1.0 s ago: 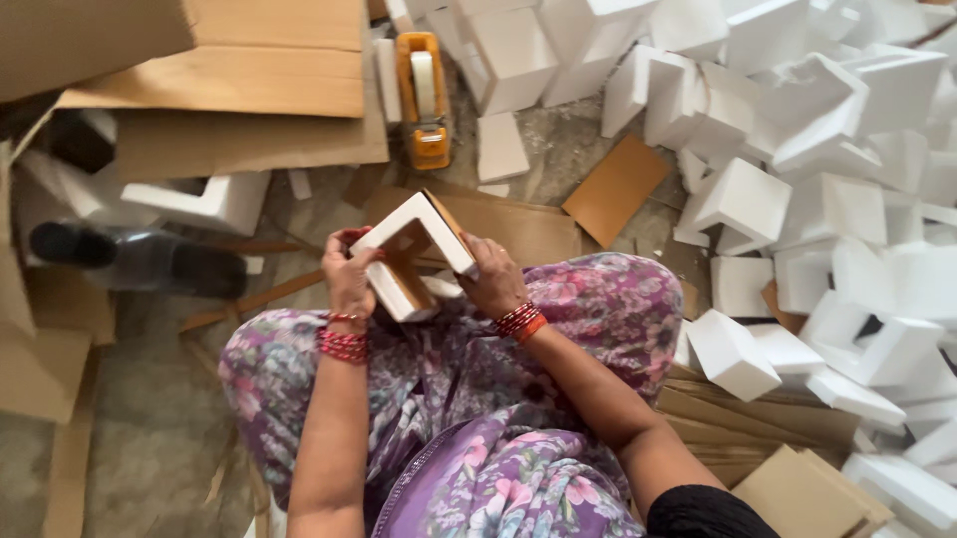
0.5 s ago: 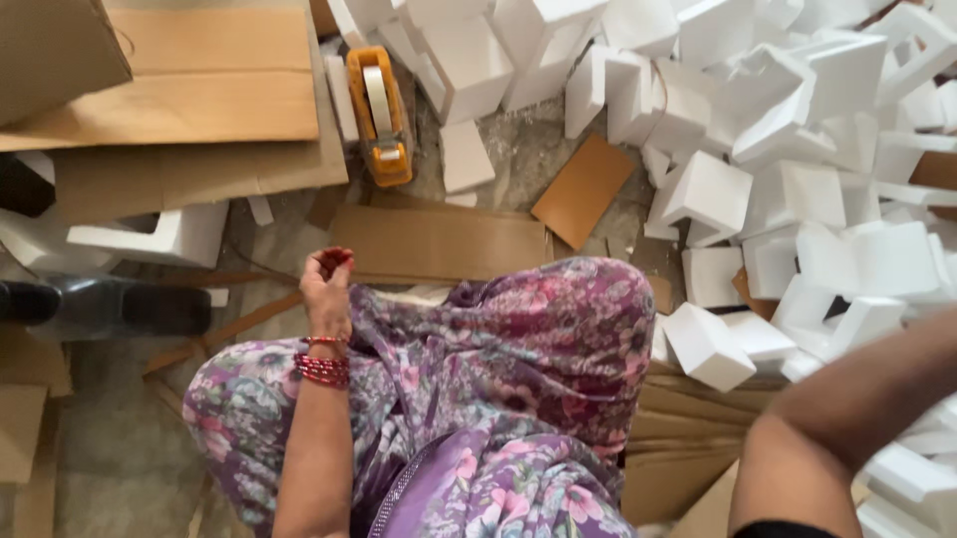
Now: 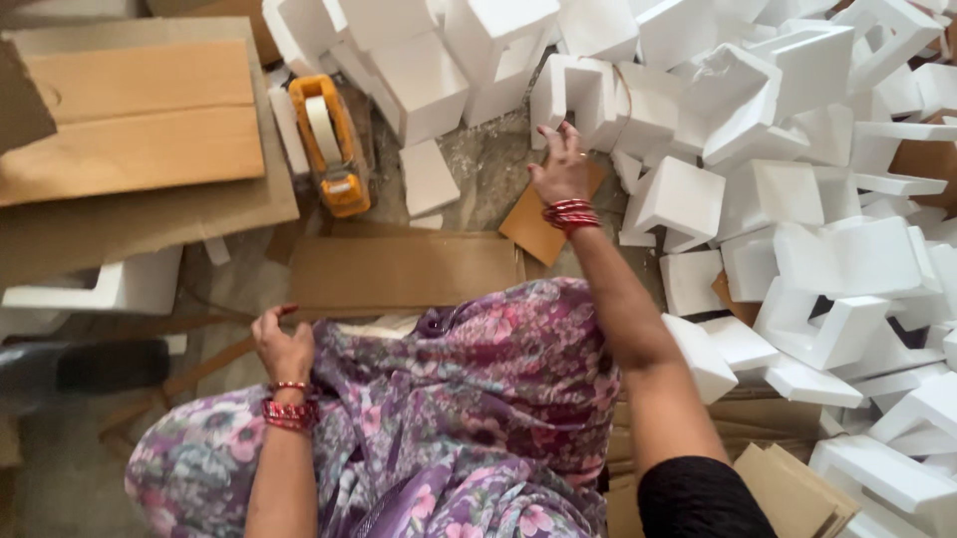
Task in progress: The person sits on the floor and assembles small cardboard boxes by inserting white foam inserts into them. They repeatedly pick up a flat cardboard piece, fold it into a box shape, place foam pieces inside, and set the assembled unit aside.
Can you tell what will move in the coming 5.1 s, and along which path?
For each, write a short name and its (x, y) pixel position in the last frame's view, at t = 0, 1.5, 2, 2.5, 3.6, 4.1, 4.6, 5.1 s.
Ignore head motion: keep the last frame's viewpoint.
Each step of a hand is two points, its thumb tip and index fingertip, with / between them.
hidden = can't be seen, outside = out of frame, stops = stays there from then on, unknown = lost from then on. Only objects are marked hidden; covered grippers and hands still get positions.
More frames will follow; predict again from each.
white foam corner insert: (576, 99) (576, 99) (576, 99) (538, 116) (552, 137) (525, 151) (519, 145) (533, 147)
left hand: (300, 323)/(289, 309) (362, 338)/(354, 318) (357, 340)/(347, 318) (360, 339)/(351, 319) (365, 334)/(361, 319) stops
right hand: (532, 171)/(543, 132) (504, 156)/(532, 107) (484, 159)/(499, 108) (507, 147)/(528, 116) (515, 184)/(530, 163) (534, 141)/(563, 112) (482, 188)/(519, 127) (509, 162)/(508, 144)

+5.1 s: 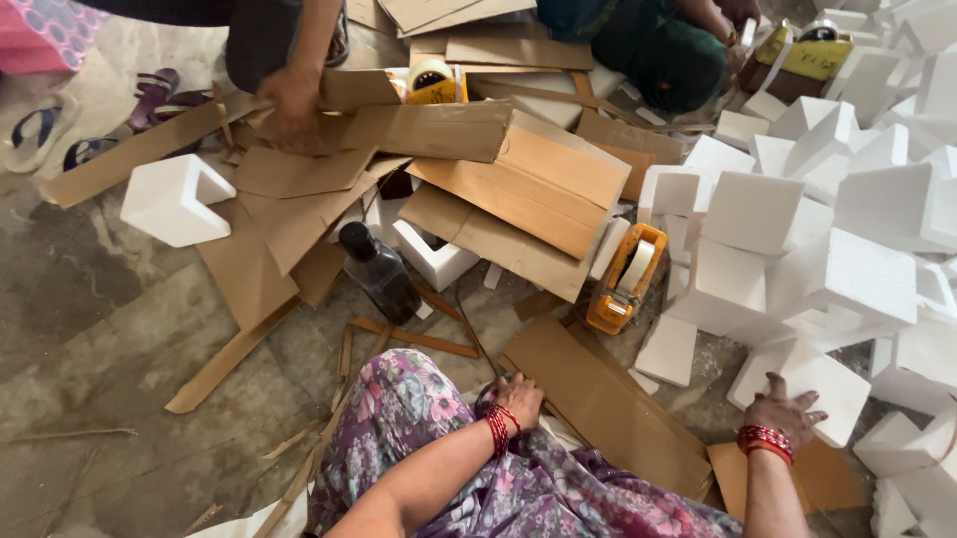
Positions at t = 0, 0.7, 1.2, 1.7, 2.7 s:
white foam corner insert: (800, 389) (800, 395) (827, 407) (677, 389) (713, 392)
left hand: (535, 406)/(537, 399) (529, 406)/(533, 397) (530, 404)/(532, 396) (538, 406)/(542, 398) (578, 400)/(579, 375)
right hand: (763, 382)/(771, 368) (756, 386)/(816, 370) (861, 432)/(899, 429) (746, 395)/(771, 381) (739, 404)/(747, 403)

